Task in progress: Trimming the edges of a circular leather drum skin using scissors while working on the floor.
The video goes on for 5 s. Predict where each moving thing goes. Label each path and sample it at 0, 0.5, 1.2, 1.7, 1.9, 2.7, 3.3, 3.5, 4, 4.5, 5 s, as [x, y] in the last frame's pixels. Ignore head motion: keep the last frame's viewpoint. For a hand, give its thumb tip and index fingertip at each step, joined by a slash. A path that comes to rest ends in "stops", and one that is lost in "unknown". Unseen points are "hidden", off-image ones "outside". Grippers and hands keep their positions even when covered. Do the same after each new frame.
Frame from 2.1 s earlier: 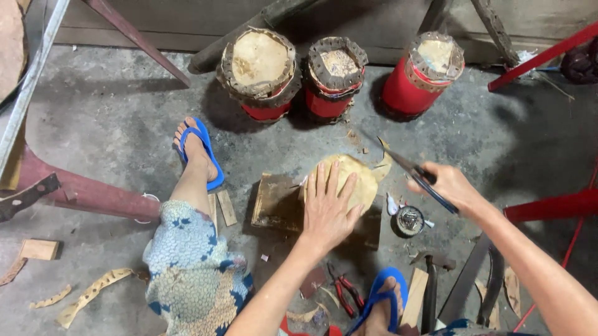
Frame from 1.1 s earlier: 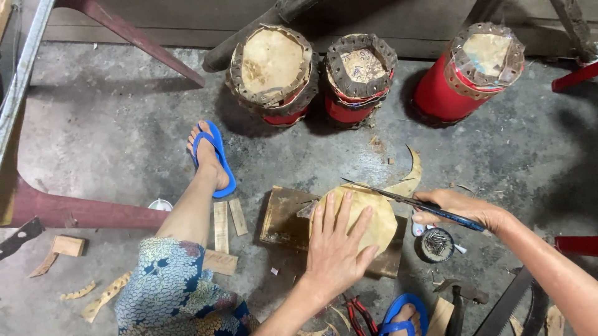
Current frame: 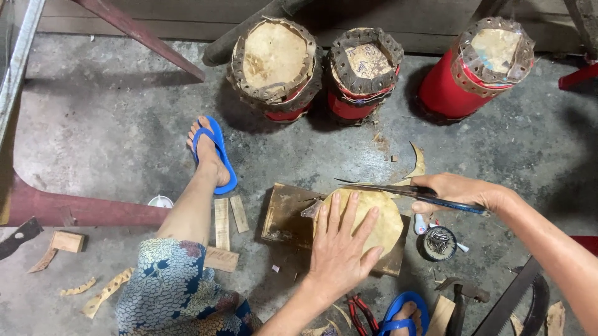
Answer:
large black scissors: [411, 191] [416, 197] [410, 194] [432, 196] [435, 197] [415, 195] [420, 196] [426, 186] [414, 180] [404, 173] [400, 182]
small drum with round pale leather skin: [362, 222] [363, 222] [362, 220] [362, 220] [362, 219] [363, 224] [364, 221] [363, 221] [356, 213] [354, 222] [348, 219]
left hand: [379, 245]/[375, 206] [380, 246]/[377, 208] [380, 244]/[378, 207] [381, 245]/[379, 206] [380, 244]/[377, 206] [382, 249]/[379, 210] [380, 246]/[379, 208] [381, 246]/[377, 208] [379, 243]/[373, 205] [333, 203]/[326, 174] [327, 199]/[329, 180]
right hand: [411, 210]/[420, 203] [414, 217]/[443, 207] [407, 215]/[435, 205] [453, 215]/[437, 202] [451, 214]/[444, 208] [420, 212]/[432, 208] [418, 219]/[444, 214] [422, 204]/[442, 203] [387, 199]/[401, 183] [398, 215]/[405, 198] [388, 215]/[397, 201]

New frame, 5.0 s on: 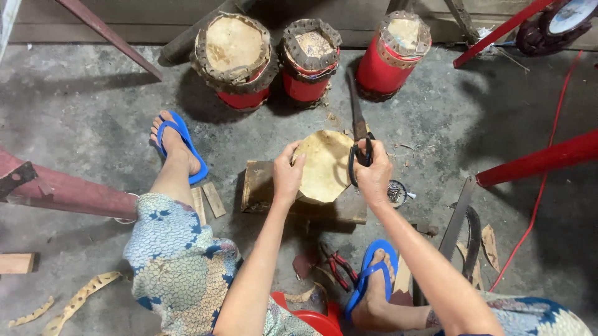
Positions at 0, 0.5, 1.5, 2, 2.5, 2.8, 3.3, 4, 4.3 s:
large black scissors: [360, 131] [371, 143] [373, 153] [369, 184] [355, 191] [354, 189] [358, 183] [362, 173] [377, 194]
small drum with round pale leather skin: [324, 167] [326, 168] [324, 166] [319, 165] [311, 167] [316, 167] [320, 167] [314, 170] [316, 172]
left hand: [304, 156]/[303, 140] [306, 149]/[295, 130] [304, 151]/[301, 136] [299, 137]/[307, 126] [302, 145]/[308, 137] [307, 144]/[315, 142] [306, 144]/[314, 138] [297, 153]/[296, 141] [304, 145]/[310, 133]
right hand: [355, 161]/[360, 146] [355, 170]/[365, 158] [350, 169]/[363, 169] [339, 184]/[348, 190] [331, 196]/[329, 200] [327, 194]/[330, 198] [331, 189]/[337, 195] [347, 181]/[351, 188] [353, 191]/[355, 200]

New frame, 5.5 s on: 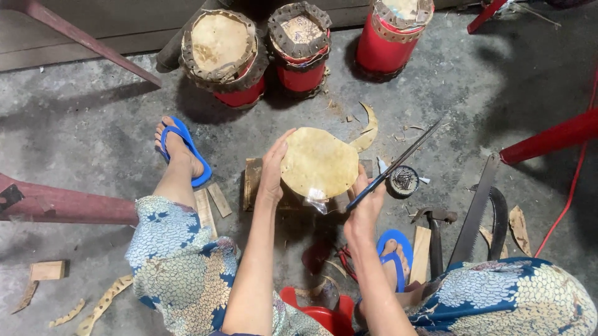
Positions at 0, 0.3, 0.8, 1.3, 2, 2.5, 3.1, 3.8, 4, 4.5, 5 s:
large black scissors: [388, 171] [384, 168] [391, 163] [394, 168] [388, 165] [391, 164] [390, 162] [369, 209] [346, 217] [345, 215] [344, 213]
left hand: [287, 141]/[292, 129] [286, 146]/[292, 133] [280, 157]/[287, 144] [282, 155]/[287, 142] [307, 159]/[303, 137] [343, 157]/[354, 142] [351, 149]/[350, 147] [341, 173]/[333, 141] stops
right hand: [360, 171]/[367, 178] [360, 170]/[363, 177] [363, 169]/[371, 173] [361, 171]/[374, 177] [358, 172]/[369, 175] [359, 170]/[371, 172] [359, 169]/[372, 172] [355, 220]/[350, 227] [331, 232]/[335, 234] [328, 227]/[338, 225] [323, 220]/[334, 229]

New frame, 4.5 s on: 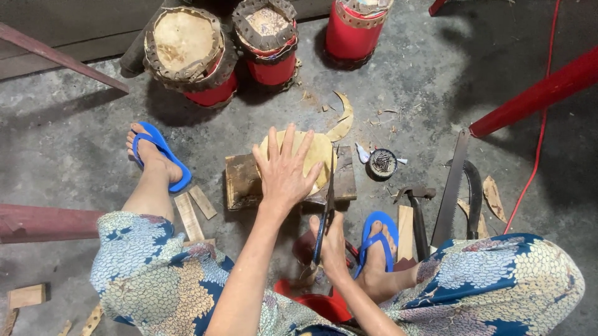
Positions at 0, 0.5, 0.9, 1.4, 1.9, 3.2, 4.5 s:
large black scissors: [329, 205] [328, 204] [331, 208] [337, 208] [337, 196] [346, 183] [358, 166]
right hand: [313, 219]/[323, 217] [308, 213]/[320, 221] [317, 216]/[326, 229] [324, 219]/[334, 231] [321, 202]/[335, 210] [332, 190]/[349, 203] [351, 178]/[373, 190]

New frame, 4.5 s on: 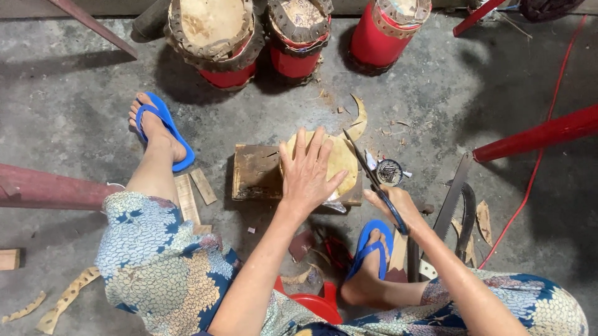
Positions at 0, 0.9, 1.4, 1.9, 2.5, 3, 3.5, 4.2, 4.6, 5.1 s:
large black scissors: [373, 180] [378, 169] [373, 161] [390, 147] [394, 159] [377, 150] [390, 148] [395, 150] [395, 152] [398, 155]
small drum with round pale leather skin: [320, 165] [322, 165] [324, 164] [322, 165] [319, 170] [316, 171] [326, 172] [334, 170] stops
left hand: [345, 172]/[331, 146] [347, 172]/[332, 146] [347, 171]/[332, 146] [346, 171]/[332, 147] [286, 149]/[287, 138] [285, 148]/[285, 137] [286, 166]/[286, 153] [299, 170]/[298, 151] [298, 168]/[298, 149] [300, 158]/[300, 143]
right hand: [365, 192]/[383, 206] [375, 180]/[387, 189] [368, 173]/[386, 183] [376, 154]/[388, 179] [353, 169]/[367, 168] [352, 165]/[368, 166] [366, 165]/[375, 166] [369, 164]/[378, 165] [369, 165]/[378, 166] [370, 167]/[379, 170]

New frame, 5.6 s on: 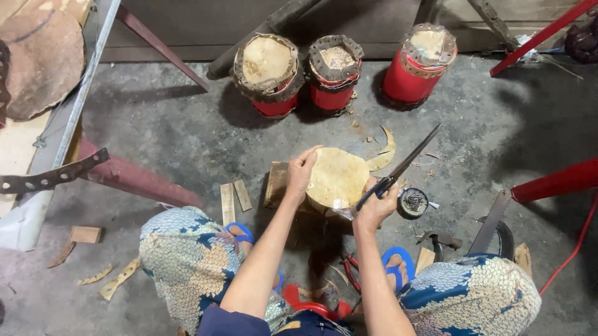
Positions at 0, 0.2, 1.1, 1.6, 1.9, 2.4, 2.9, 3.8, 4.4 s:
large black scissors: [394, 174] [391, 175] [389, 178] [385, 176] [387, 174] [386, 173] [383, 168] [384, 127] [365, 145]
left hand: [317, 155]/[320, 147] [314, 155]/[318, 148] [313, 154]/[316, 148] [294, 163]/[300, 150] [300, 166]/[300, 154] [304, 164]/[304, 153] [308, 161]/[302, 146] [348, 182]/[349, 161] [352, 181]/[351, 158]
right hand: [371, 176]/[379, 181] [369, 178]/[378, 181] [366, 181]/[375, 185] [366, 178]/[374, 181] [365, 177]/[374, 180] [366, 177]/[375, 180] [364, 179]/[375, 179] [370, 140]/[384, 139] [374, 158]/[383, 144]

